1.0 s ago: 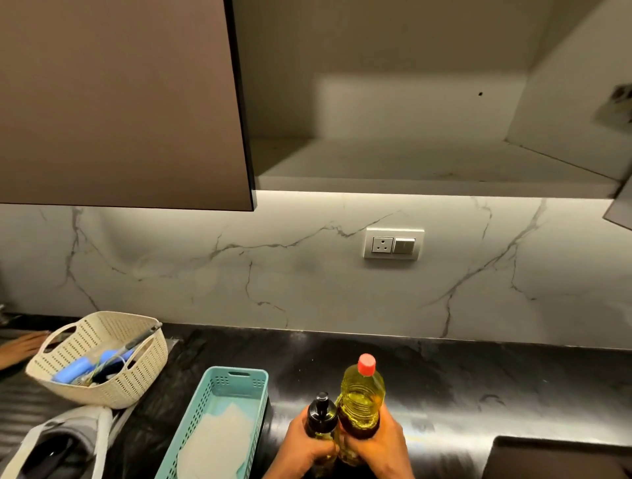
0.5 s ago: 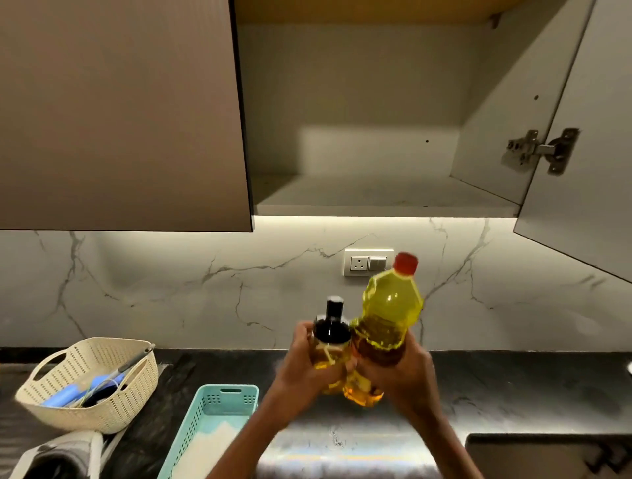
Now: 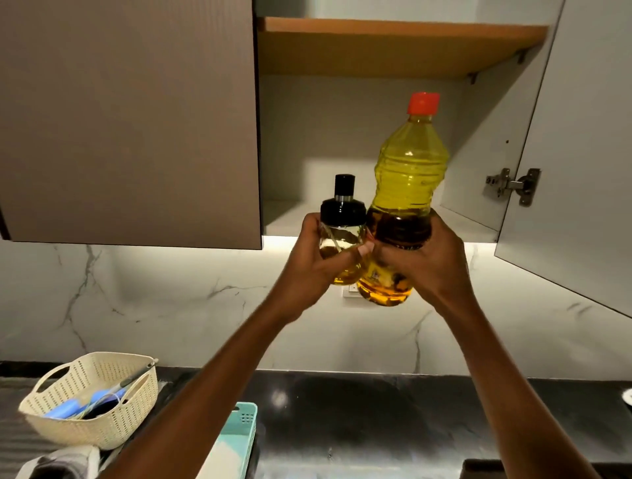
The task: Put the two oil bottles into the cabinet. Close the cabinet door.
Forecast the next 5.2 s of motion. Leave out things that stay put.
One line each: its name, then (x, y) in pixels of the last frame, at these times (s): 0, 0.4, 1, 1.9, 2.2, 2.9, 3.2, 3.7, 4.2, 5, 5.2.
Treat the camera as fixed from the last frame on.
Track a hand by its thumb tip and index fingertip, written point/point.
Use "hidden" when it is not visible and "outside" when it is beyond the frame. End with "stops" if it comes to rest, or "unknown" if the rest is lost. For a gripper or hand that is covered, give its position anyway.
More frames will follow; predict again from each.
small oil bottle with black cap: (343, 233) (339, 179) (325, 185) (328, 182) stops
large yellow oil bottle with red cap: (403, 202) (385, 156) (364, 155) stops
brown cabinet door with white inside: (578, 148) (578, 148) (578, 148) (578, 148) (578, 148) (578, 148) (578, 148) (578, 148) (578, 148) outside outside
left hand: (361, 249)/(344, 219) (355, 188)/(337, 174) (338, 195)/(330, 184) (338, 191)/(323, 185) (333, 191)/(319, 187) (340, 200)/(316, 190) (356, 201)/(339, 190) (394, 297)/(369, 271) (443, 333)/(435, 292) outside unknown
right hand: (370, 240)/(399, 213) (359, 182)/(381, 166) (346, 173)/(366, 163) (342, 177)/(365, 168) (343, 177)/(363, 166) (342, 178)/(370, 169) (363, 185)/(391, 174) (463, 302)/(473, 286) outside outside outside

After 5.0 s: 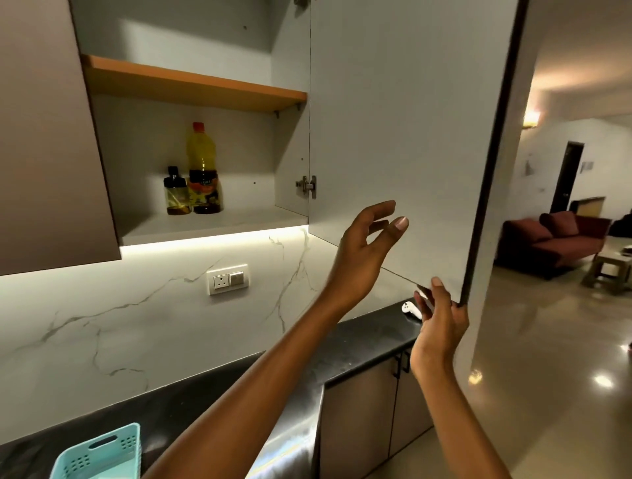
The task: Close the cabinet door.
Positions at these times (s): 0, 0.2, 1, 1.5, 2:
brown cabinet door with white inside: (405, 138) (370, 144) (243, 128) (239, 125) (241, 122)
left hand: (399, 219)/(390, 202) (386, 217)/(365, 187) (146, 212)/(124, 200) (118, 199)/(99, 195) (117, 193)/(106, 193)
right hand: (438, 281)/(446, 280) (393, 294)/(396, 286) (151, 290)/(187, 273) (121, 270)/(151, 259) (139, 255)/(148, 251)

